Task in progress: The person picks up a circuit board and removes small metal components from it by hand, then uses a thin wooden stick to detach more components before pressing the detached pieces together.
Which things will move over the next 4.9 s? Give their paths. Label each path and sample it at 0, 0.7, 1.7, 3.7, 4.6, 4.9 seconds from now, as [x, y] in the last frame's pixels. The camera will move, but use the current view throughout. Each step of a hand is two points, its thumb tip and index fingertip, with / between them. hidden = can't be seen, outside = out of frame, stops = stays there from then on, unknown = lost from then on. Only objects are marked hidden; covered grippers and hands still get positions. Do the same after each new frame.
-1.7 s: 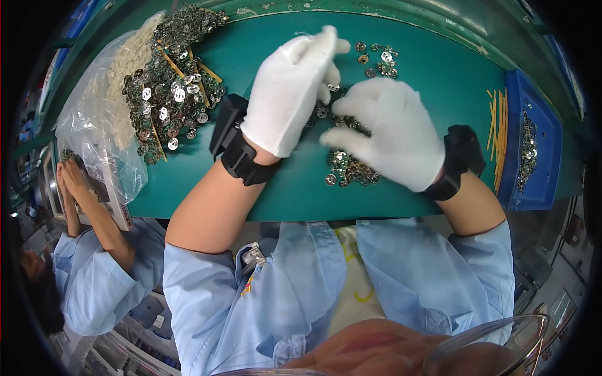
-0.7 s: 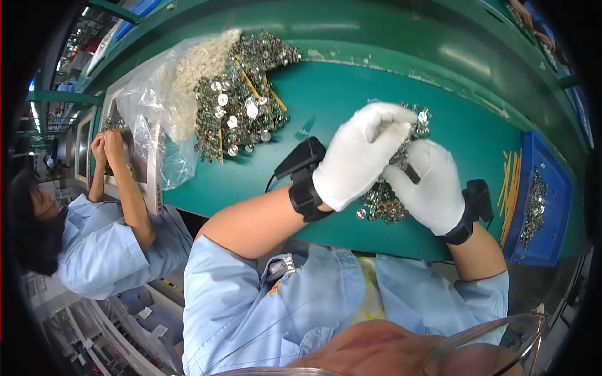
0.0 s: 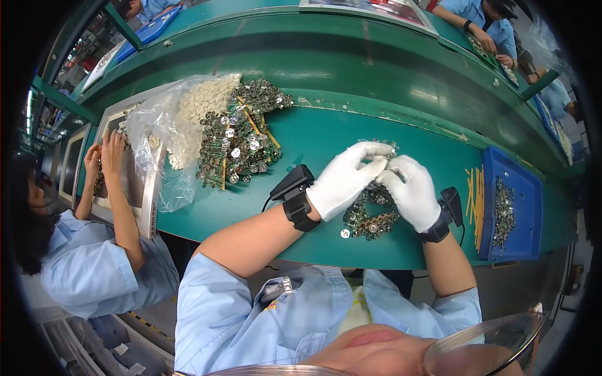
short green circuit board strip with metal discs: [384, 158] [354, 143] [382, 172] stops
green circuit board panel with metal discs: hidden [370, 184] [374, 206] stops
left hand: [383, 161]/[386, 151] [356, 131]/[356, 123] [385, 172]/[382, 139] [378, 159]/[379, 153] [381, 177]/[380, 171] [380, 174]/[380, 170]
right hand: [377, 178]/[384, 175] [385, 188]/[392, 179] [389, 171]/[385, 168] [393, 173]/[396, 165] [390, 175]/[386, 176] [389, 169]/[384, 172]

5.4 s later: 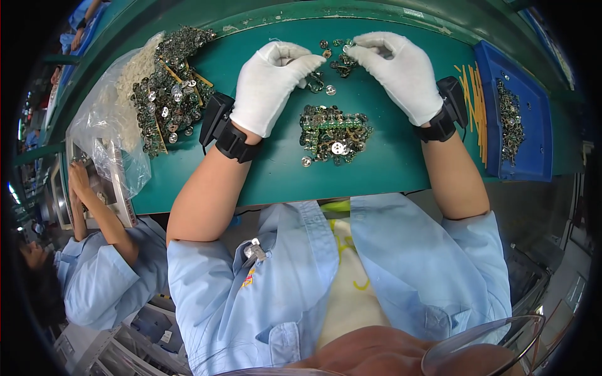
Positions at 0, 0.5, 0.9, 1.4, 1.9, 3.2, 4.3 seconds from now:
short green circuit board strip with metal discs: [314, 73] [326, 65] [337, 74] [342, 83] [319, 68] hidden hidden
green circuit board panel with metal discs: [334, 121] [334, 121] [334, 121] [334, 121] [334, 121] [328, 121] [355, 124]
left hand: [316, 62]/[312, 54] [320, 64]/[321, 56] [329, 69]/[333, 66] [328, 71]/[336, 76] [318, 66]/[311, 65] [304, 44]/[310, 46] [309, 47]/[328, 69]
right hand: [357, 52]/[359, 47] [351, 61]/[348, 47] [345, 74]/[343, 70] [344, 77]/[338, 79] [356, 55]/[358, 46] [351, 120]/[351, 109] [354, 144]/[345, 127]

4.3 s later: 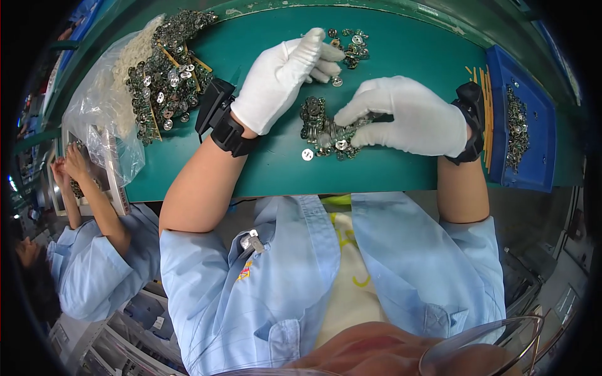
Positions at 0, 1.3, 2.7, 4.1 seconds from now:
green circuit board panel with metal discs: [362, 119] [360, 66] [355, 73] [358, 57]
left hand: [319, 35]/[336, 59] [342, 72]/[340, 53] [334, 68]/[347, 59] [335, 63]/[341, 51]
right hand: [359, 140]/[350, 121] [371, 62]/[367, 20] [364, 62]/[359, 24] [374, 59]/[364, 23]

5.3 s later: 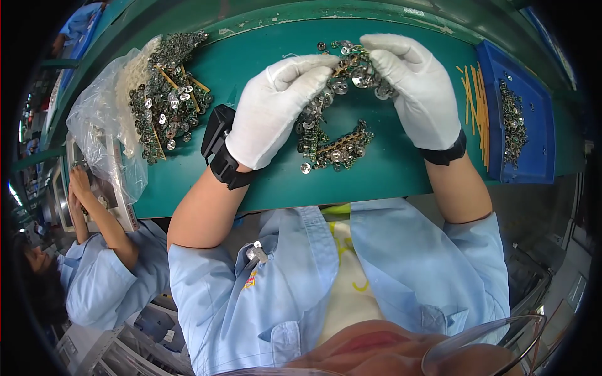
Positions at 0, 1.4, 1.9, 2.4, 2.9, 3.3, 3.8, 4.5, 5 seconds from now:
green circuit board panel with metal discs: [352, 71] [337, 67] [353, 71] [352, 78] [355, 74] [356, 77] [353, 83] [349, 78] [379, 49]
tan perforated circuit board edge strip: [344, 66] [326, 57] [341, 68] [346, 90] [341, 82] [346, 95] [350, 98] [343, 107] [363, 139]
left hand: [326, 76]/[334, 66] [319, 70]/[326, 58] [329, 83]/[338, 69] [334, 98]/[337, 81] [327, 90]/[330, 79] [335, 106]/[345, 89] [338, 108]/[343, 87] [334, 117]/[340, 93] [354, 150]/[358, 137]
right hand: [371, 65]/[367, 43] [353, 73]/[344, 51] [378, 56]/[345, 50] [372, 66]/[336, 53] [379, 62]/[339, 56] [376, 68]/[337, 61] [362, 66]/[334, 72] [361, 62]/[337, 65] [397, 35]/[373, 35]

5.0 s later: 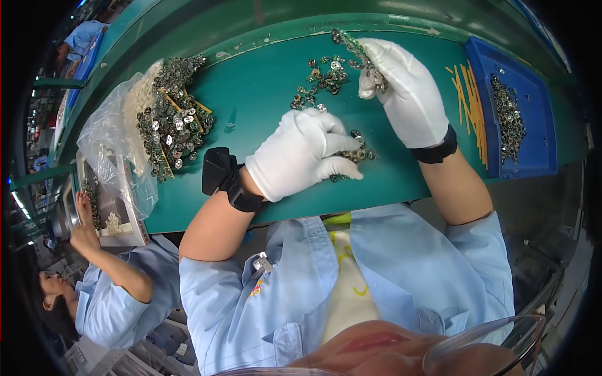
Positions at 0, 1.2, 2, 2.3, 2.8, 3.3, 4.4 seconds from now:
green circuit board panel with metal discs: [362, 62] [328, 115] [320, 97] [334, 93] [335, 102] [335, 101] [307, 94]
tan perforated circuit board edge strip: [356, 150] [333, 142] stops
left hand: [350, 161]/[352, 148] [331, 110]/[328, 111] [318, 93]/[316, 94] [330, 102]/[329, 103] [333, 109]/[334, 105] [333, 107]/[337, 103] [304, 73]/[317, 83]
right hand: [377, 46]/[355, 49] [333, 99]/[332, 103] [340, 77]/[335, 69] [345, 69]/[332, 67] [350, 69]/[339, 58] [361, 62]/[351, 51] [349, 68]/[347, 55]

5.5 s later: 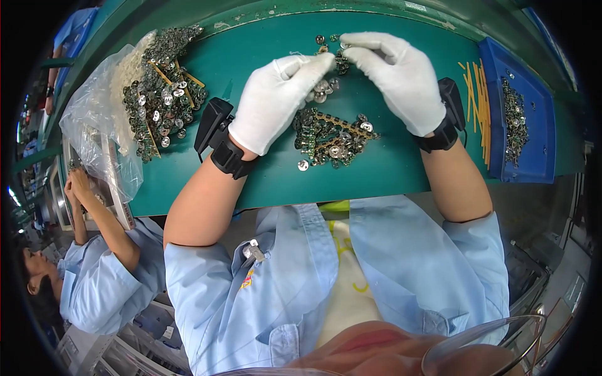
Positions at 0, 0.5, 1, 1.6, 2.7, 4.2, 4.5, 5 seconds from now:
green circuit board panel with metal discs: [325, 81] [329, 81] [325, 75] [338, 87] [341, 77] [326, 72] [327, 72] [334, 77]
left hand: [327, 66]/[329, 75] [329, 62]/[331, 55] [327, 62]/[330, 52] [325, 71]/[332, 78] [330, 73]/[333, 73] [320, 60]/[327, 62] [321, 58]/[329, 62] [334, 78]/[334, 70]
right hand: [350, 60]/[341, 44] [345, 68]/[336, 57] [347, 74]/[337, 66] [345, 78]/[341, 80] [346, 64]/[342, 71] [358, 54]/[352, 48] [346, 68]/[344, 64] [337, 81]/[335, 67]

